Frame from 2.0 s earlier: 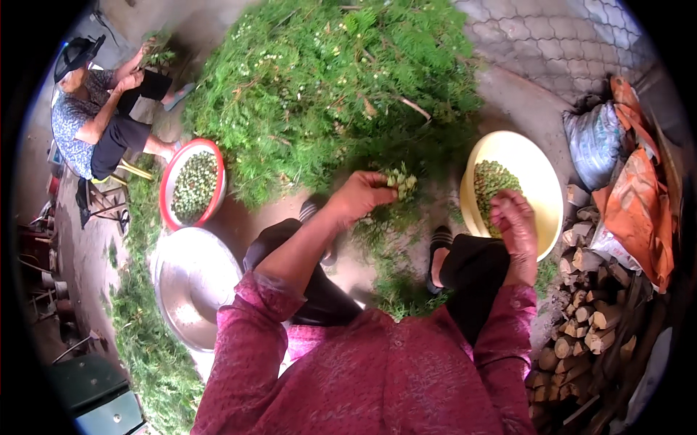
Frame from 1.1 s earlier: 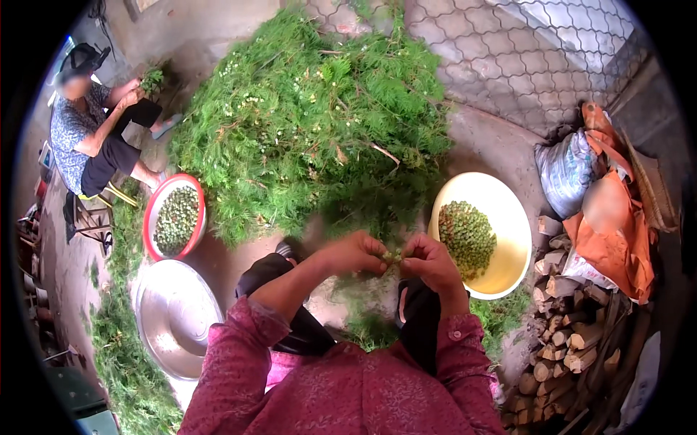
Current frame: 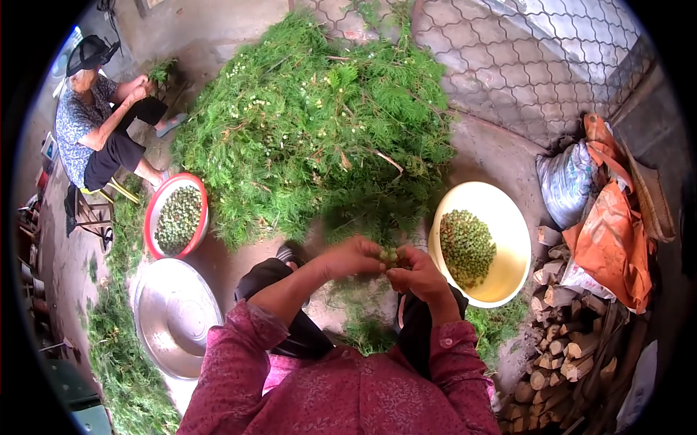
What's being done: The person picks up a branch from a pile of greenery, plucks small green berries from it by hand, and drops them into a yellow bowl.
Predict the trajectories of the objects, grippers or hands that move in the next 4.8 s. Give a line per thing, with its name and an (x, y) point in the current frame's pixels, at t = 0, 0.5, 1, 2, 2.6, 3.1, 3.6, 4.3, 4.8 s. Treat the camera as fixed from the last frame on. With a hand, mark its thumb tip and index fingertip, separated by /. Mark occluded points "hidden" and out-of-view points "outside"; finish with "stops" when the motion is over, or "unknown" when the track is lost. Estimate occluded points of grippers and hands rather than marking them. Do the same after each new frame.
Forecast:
small green sprig with berries: (389, 257) (389, 268) (383, 272) (352, 236) (354, 243) (561, 279) hidden hidden hidden
left hand: (381, 269)/(387, 267) (383, 275)/(384, 279) (381, 283)/(382, 285) (345, 237)/(349, 241) (350, 233)/(352, 232) (361, 345)/(362, 344) (327, 295)/(328, 294) (302, 262)/(307, 251) (295, 261)/(300, 246)
right hand: (391, 275)/(388, 263) (401, 265)/(398, 255) (400, 266)/(395, 265) (515, 240)/(512, 237) (336, 278)/(335, 260) (552, 274)/(553, 270) (506, 299)/(515, 288) (367, 289)/(368, 278) (364, 281)/(372, 282)

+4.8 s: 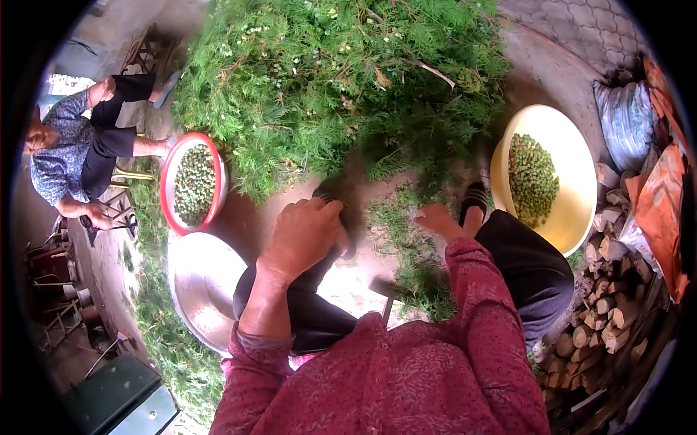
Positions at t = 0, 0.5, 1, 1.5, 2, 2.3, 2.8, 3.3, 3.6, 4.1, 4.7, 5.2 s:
long leafy cypress branch: hidden hidden (400, 189) (404, 184) (410, 166) (392, 177) (410, 184) (440, 196) (431, 183) (389, 125) (384, 115) (432, 108)
left hand: (333, 229)/(338, 208) (341, 227)/(341, 211) (337, 239)/(337, 226) (355, 242)/(353, 232) (371, 177)/(384, 185) (373, 180)/(376, 171) (414, 190)/(420, 175) (437, 196)/(451, 190) (415, 186)/(427, 179) (337, 128)/(351, 118) (341, 119)/(365, 107) (414, 134)/(430, 139)
right hand: (416, 221)/(426, 221) (397, 277)/(403, 273) (422, 209)/(421, 205) (417, 196)/(417, 199) (411, 222)/(408, 207) (409, 238)/(397, 227) (431, 186)/(426, 150) (461, 185)/(449, 174) (541, 128)/(534, 122) (525, 146)/(525, 128) (432, 204)/(412, 166) (450, 148)/(442, 139)

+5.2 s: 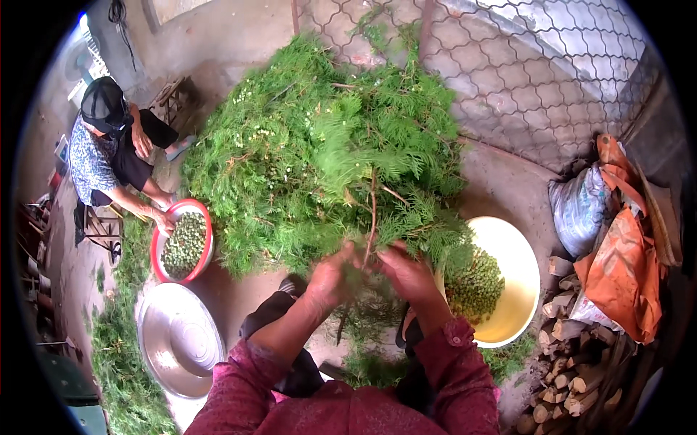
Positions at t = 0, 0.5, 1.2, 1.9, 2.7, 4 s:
long leafy cypress branch: (372, 223) (381, 232) (353, 242) (364, 257) (357, 259) (353, 245)
left hand: (353, 241)/(365, 245) (360, 255)/(350, 228) (351, 248)/(351, 248) (363, 268)/(367, 269) (364, 276)/(367, 265) (352, 263)/(355, 265)
right hand: (380, 252)/(376, 246) (376, 250)/(377, 258) (373, 258)/(376, 263) (375, 262)/(376, 253) (366, 266)/(375, 265) (374, 250)/(375, 255)

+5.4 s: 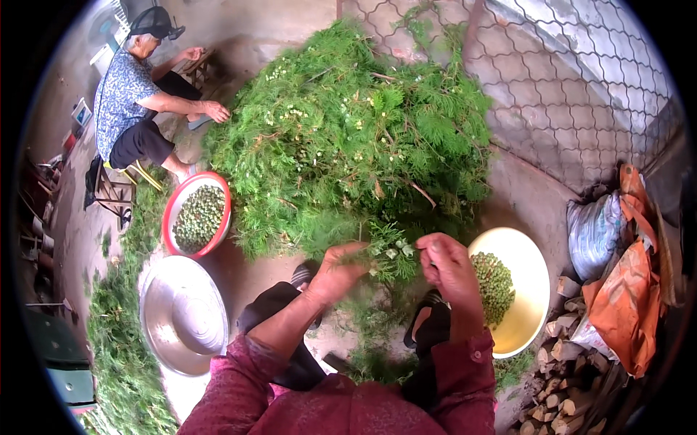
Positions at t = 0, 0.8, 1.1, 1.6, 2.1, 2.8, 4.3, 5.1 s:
long leafy cypress branch: (370, 250) (388, 273) (388, 274) (335, 222) (307, 257) (272, 296) (347, 309) (368, 328)
left hand: (373, 262)/(373, 246) (379, 274)/(386, 265) (381, 269)/(384, 270) (333, 219)/(335, 225) (295, 261)/(297, 264) (249, 295)/(256, 295) (312, 298)/(312, 298) (360, 336)/(362, 334)
right hand: (432, 242)/(421, 247) (414, 260)/(412, 257) (456, 232)/(452, 226) (530, 278)/(546, 266) (516, 278)/(526, 270) (502, 307)/(498, 291) (451, 367)/(445, 363) (430, 358)/(428, 353)

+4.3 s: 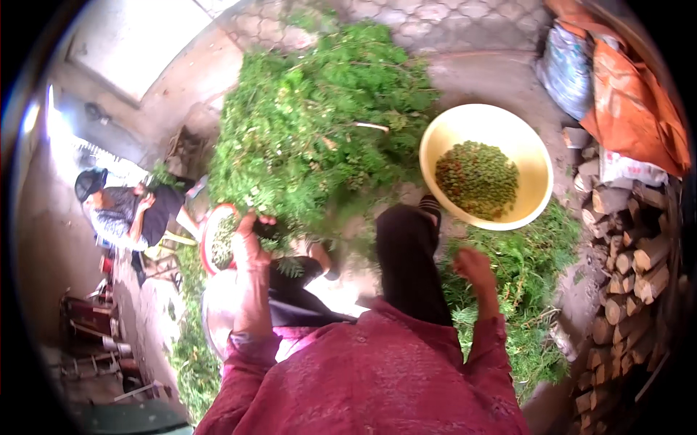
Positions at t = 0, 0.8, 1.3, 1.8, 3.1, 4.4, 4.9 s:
long leafy cypress branch: (285, 212) (334, 234) (349, 237) (348, 240) (339, 234) (356, 247) (321, 238)
left hand: (252, 209)/(255, 212) (330, 244)/(333, 243) (349, 247)/(355, 244) (347, 254)/(350, 251) (337, 238)/(337, 239) (357, 257)/(359, 253) (283, 242)/(289, 234)
right hand: (460, 253)/(456, 254) (390, 233)/(387, 230) (366, 245)/(373, 240) (389, 223)/(390, 228) (370, 247)/(364, 243) (365, 252)/(366, 255) (486, 155)/(488, 142)

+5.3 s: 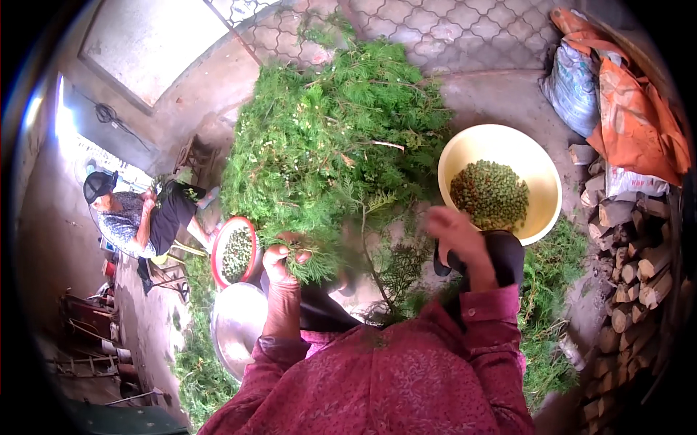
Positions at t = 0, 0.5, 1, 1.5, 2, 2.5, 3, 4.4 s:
long leafy cypress branch: (343, 245) (360, 228) (607, 258) hidden hidden hidden hidden hidden
forked leafy cypress branch: hidden hidden hidden hidden (405, 190) (390, 191) (353, 161) (316, 163)
left hand: (280, 250)/(290, 243) (296, 234)/(304, 217) (304, 232)/(310, 224) (313, 198)/(318, 193) (316, 200)/(322, 196) (313, 205)/(319, 201) (327, 196)/(332, 191) (319, 176)/(319, 175)
right hand: (428, 231)/(429, 216) (381, 267)/(376, 251) (583, 280)/(586, 278) (565, 262)/(562, 272) (425, 197)/(431, 190) (417, 197)/(423, 200) (386, 160)/(385, 162) (363, 171)/(365, 162)

